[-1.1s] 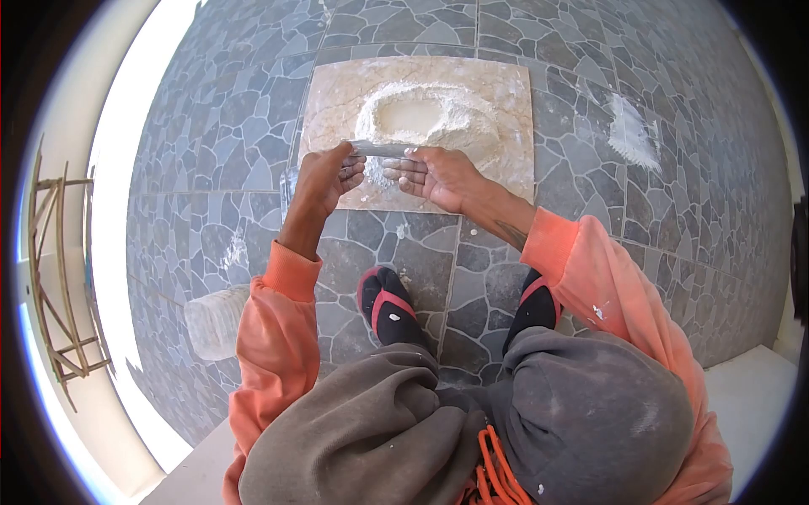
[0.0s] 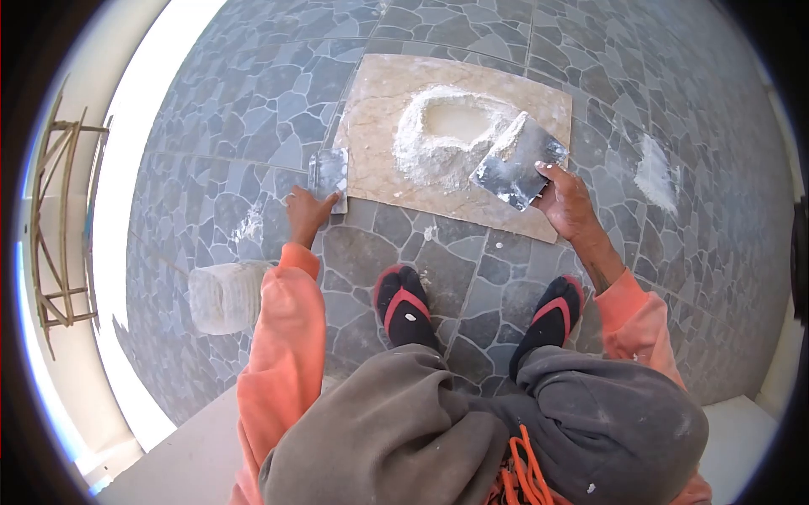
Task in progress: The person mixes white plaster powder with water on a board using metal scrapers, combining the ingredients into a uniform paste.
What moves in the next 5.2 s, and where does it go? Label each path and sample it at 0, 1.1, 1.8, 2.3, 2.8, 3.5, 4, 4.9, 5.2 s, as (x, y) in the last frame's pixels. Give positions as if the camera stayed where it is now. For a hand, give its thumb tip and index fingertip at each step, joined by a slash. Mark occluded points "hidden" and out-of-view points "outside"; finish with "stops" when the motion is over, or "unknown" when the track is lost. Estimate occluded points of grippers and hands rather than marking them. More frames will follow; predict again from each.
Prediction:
flat metal scraper blade: (518, 162) (514, 138) (511, 134) (560, 136) (492, 134) (494, 118) (509, 127) (487, 156) (510, 158)
rectangular metal trowel with handle: (330, 179) (497, 107) (497, 106) (488, 111) (466, 135) (403, 145) (344, 241) stops
left hand: (339, 196)/(296, 191) (485, 115)/(466, 118) (488, 117)/(473, 117) (460, 116)/(464, 105) (440, 133)/(451, 125) (385, 161)/(384, 151) (333, 243)/(324, 230) (235, 308)/(216, 304) (243, 302)/(240, 302)
right hand: (543, 164)/(530, 158) (525, 137)/(518, 143) (515, 139)/(519, 150) (572, 146)/(569, 144) (544, 160)/(526, 146) (529, 126)/(520, 123) (528, 141)/(517, 132) (522, 166)/(498, 146) (549, 166)/(524, 148)

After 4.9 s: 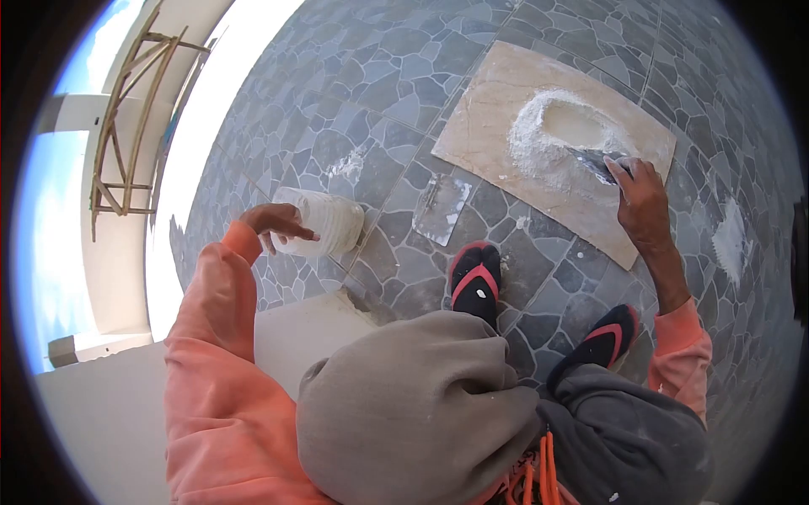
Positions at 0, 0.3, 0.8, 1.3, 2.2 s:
flat metal scraper blade: (599, 164) (618, 172) (684, 218) (613, 272) (610, 298)
translucent ribbed plastic water container: (316, 223) (319, 222) (322, 221) (346, 223) (417, 193)
left hand: (317, 232)/(296, 224) (324, 230)/(320, 230) (317, 229)/(307, 241) (333, 245)/(323, 243) (355, 204)/(335, 202)
right hand: (626, 183)/(610, 158) (649, 191)/(632, 167) (714, 235)/(696, 214) (639, 297)/(627, 274) (630, 321)/(626, 309)

